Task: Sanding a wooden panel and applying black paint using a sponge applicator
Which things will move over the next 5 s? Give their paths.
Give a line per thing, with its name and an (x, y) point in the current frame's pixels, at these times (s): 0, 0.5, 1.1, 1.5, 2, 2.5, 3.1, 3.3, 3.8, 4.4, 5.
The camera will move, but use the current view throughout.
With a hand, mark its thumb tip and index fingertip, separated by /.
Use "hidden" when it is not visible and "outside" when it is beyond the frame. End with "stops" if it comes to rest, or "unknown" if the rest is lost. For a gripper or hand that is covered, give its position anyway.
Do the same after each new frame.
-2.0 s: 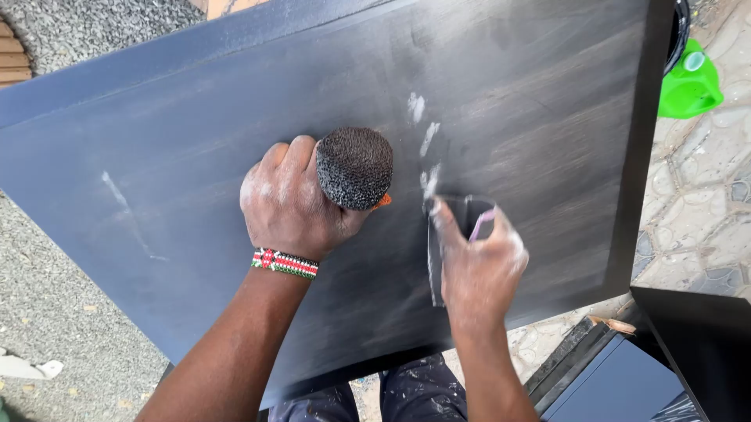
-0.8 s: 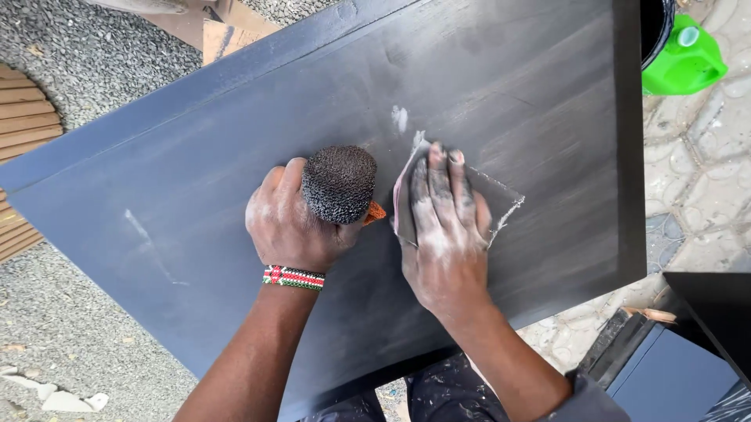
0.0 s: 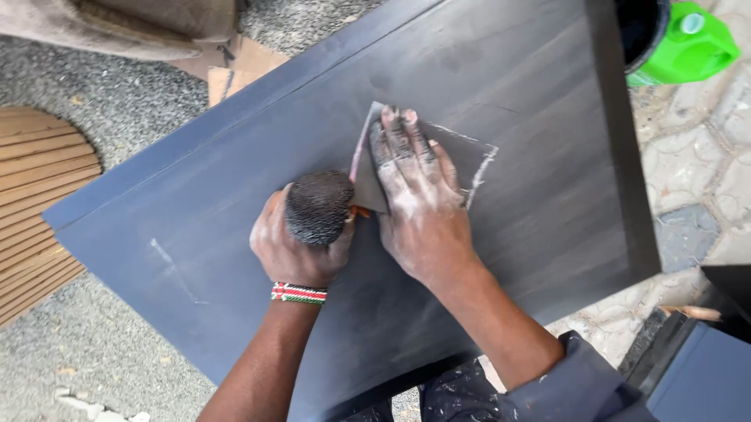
dark sandpaper sheet: (420, 164) (420, 190) (425, 235) (428, 261) (398, 304) (442, 167) (438, 186) (406, 126) (441, 179) (429, 159) (438, 192)
black sponge applicator with orange cloth: (322, 209) (318, 208) (319, 202) (317, 192) (319, 196) (327, 198) (335, 197) (338, 198) (340, 199) (340, 197) (338, 194)
left hand: (355, 204)/(331, 189) (346, 206)/(330, 191) (340, 202)/(334, 180) (335, 194)/(329, 175) (339, 199)/(332, 182) (347, 202)/(325, 184) (356, 204)/(312, 187) (361, 210)/(319, 198) (366, 207)/(322, 201) (364, 208)/(319, 197) (353, 208)/(311, 192)
right hand: (392, 213)/(389, 142) (381, 234)/(396, 171) (367, 234)/(415, 182) (373, 283)/(421, 235) (420, 305)/(429, 272) (417, 169)/(467, 163) (414, 155)/(459, 150) (380, 118)/(425, 117) (409, 151)/(456, 145) (404, 144)/(450, 137) (414, 170)/(452, 172)

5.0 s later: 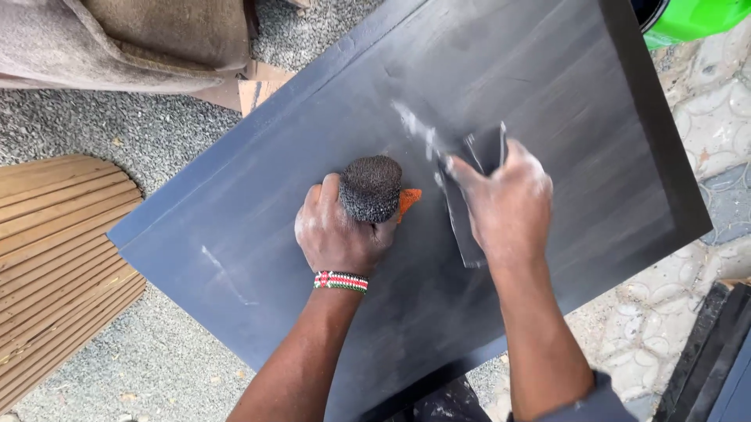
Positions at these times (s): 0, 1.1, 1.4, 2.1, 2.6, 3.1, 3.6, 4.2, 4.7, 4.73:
dark sandpaper sheet: (472, 178) (461, 196) (445, 138) (441, 144) (519, 108) (458, 149) (467, 167) (479, 201) (472, 170) (478, 191)
right hand: (446, 158)/(483, 157) (446, 166)/(483, 167) (427, 128)/(461, 130) (419, 135)/(454, 137) (489, 157)/(511, 110) (431, 191)/(413, 133) (433, 209)/(418, 142) (429, 236)/(440, 169) (424, 207)/(418, 150) (429, 215)/(422, 162)

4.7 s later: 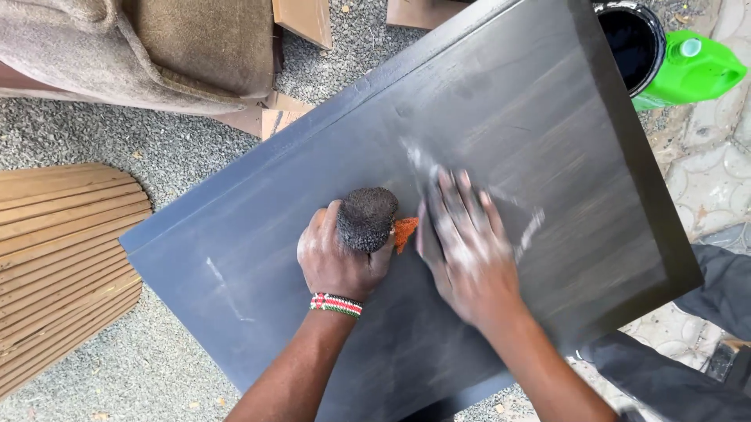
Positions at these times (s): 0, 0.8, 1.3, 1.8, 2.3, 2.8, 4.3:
dark sandpaper sheet: (475, 220) (471, 236) (551, 277) (505, 405) (660, 299) (706, 294) (572, 205)
black sponge applicator with orange cloth: (370, 222) (371, 220) (356, 215) (460, 240) (536, 267) (534, 265) (155, 411)
left hand: (393, 224)/(353, 204) (398, 225)/(360, 209) (375, 218)/(359, 211) (480, 243)/(473, 220) (545, 280)/(542, 262) (549, 277)/(534, 255) (167, 414)/(150, 390)
right hand: (427, 240)/(424, 189) (433, 261)/(433, 216) (513, 276)/(544, 251) (497, 412)/(505, 382) (675, 277)/(662, 282) (712, 274)/(722, 286) (522, 216)/(549, 184)

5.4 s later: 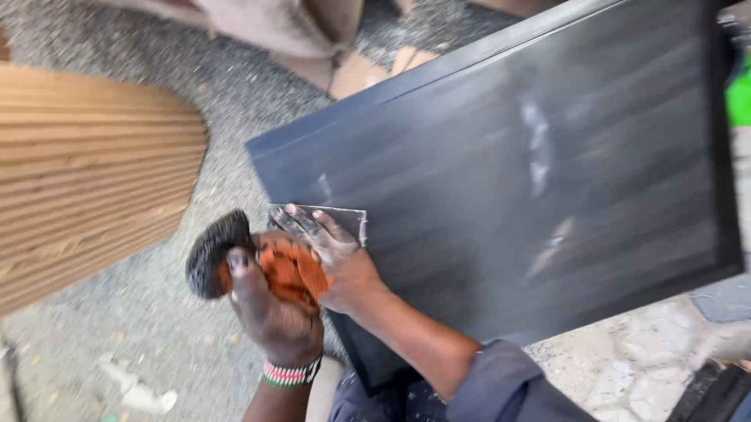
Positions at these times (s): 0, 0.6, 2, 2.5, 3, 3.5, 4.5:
dark sandpaper sheet: (323, 229) (433, 216) outside outside outside stops
black sponge applicator with orange cloth: (244, 260) (382, 247) outside outside outside outside outside
left hand: (239, 272)/(256, 248) (371, 242)/(386, 226) outside outside outside outside outside
right hand: (322, 269)/(323, 234) (397, 249)/(389, 226) outside outside outside outside outside

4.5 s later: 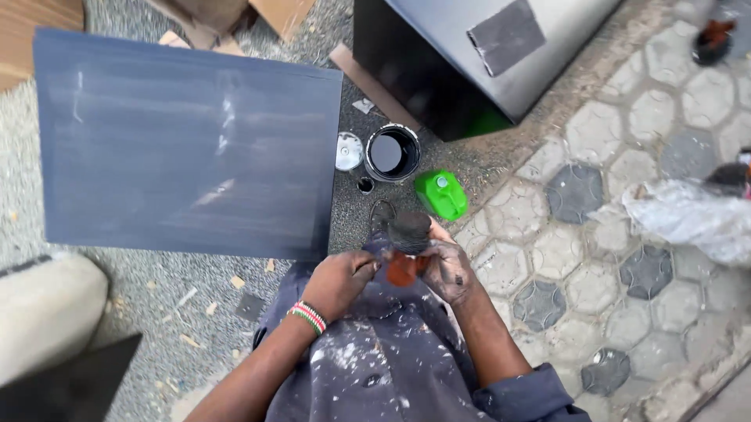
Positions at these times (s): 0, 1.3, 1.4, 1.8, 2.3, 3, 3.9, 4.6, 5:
black sponge applicator with orange cloth: (408, 243) (390, 155) (390, 155) (393, 160) (393, 169) (407, 164) (386, 155) (398, 174) (388, 167)
left hand: (374, 269)/(374, 267) (374, 196)/(372, 193) (372, 193)/(372, 192) (364, 178)/(368, 180) (363, 179)/(371, 182) (361, 172)/(367, 178) (360, 174)/(369, 178) stops
right hand: (416, 252)/(404, 219) (392, 158)/(391, 151) (393, 159)/(391, 153) (396, 153)/(394, 155) (393, 162)/(392, 165) (401, 154)/(407, 161) (386, 157)/(386, 152) (394, 167)/(396, 169) (387, 164)/(390, 161)

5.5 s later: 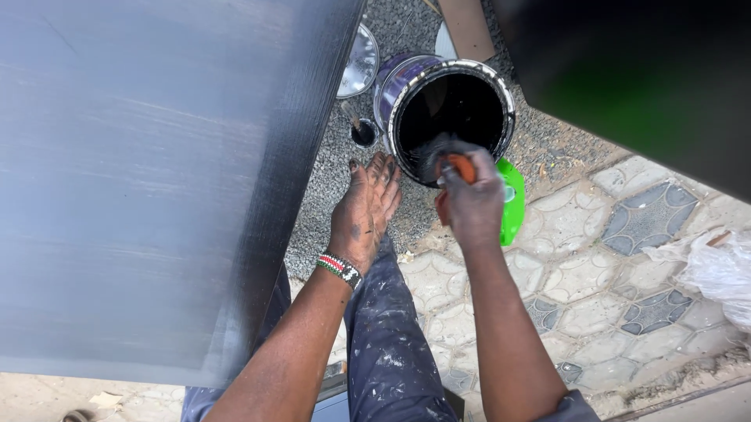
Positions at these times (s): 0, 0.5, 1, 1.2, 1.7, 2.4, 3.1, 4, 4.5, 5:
black sponge applicator with orange cloth: (447, 163) (449, 202) (414, 191) (448, 195) (464, 178) (439, 200) (289, 380) (268, 382) (369, 57) (375, 76)
left hand: (352, 165)/(381, 157) (353, 164)/(383, 156) (353, 162)/(382, 153) (354, 163)/(383, 154) (351, 166)/(379, 157) (379, 169)/(379, 158) (106, 58)/(76, 165) outside/(29, 104) outside outside
right hand: (449, 167)/(456, 150) (461, 192)/(457, 182) (425, 197)/(424, 174) (451, 211)/(455, 200) (476, 181)/(472, 177) (444, 214)/(453, 193) (275, 375)/(281, 366) (259, 389)/(263, 375) (381, 56)/(382, 24) (342, 83)/(361, 80)

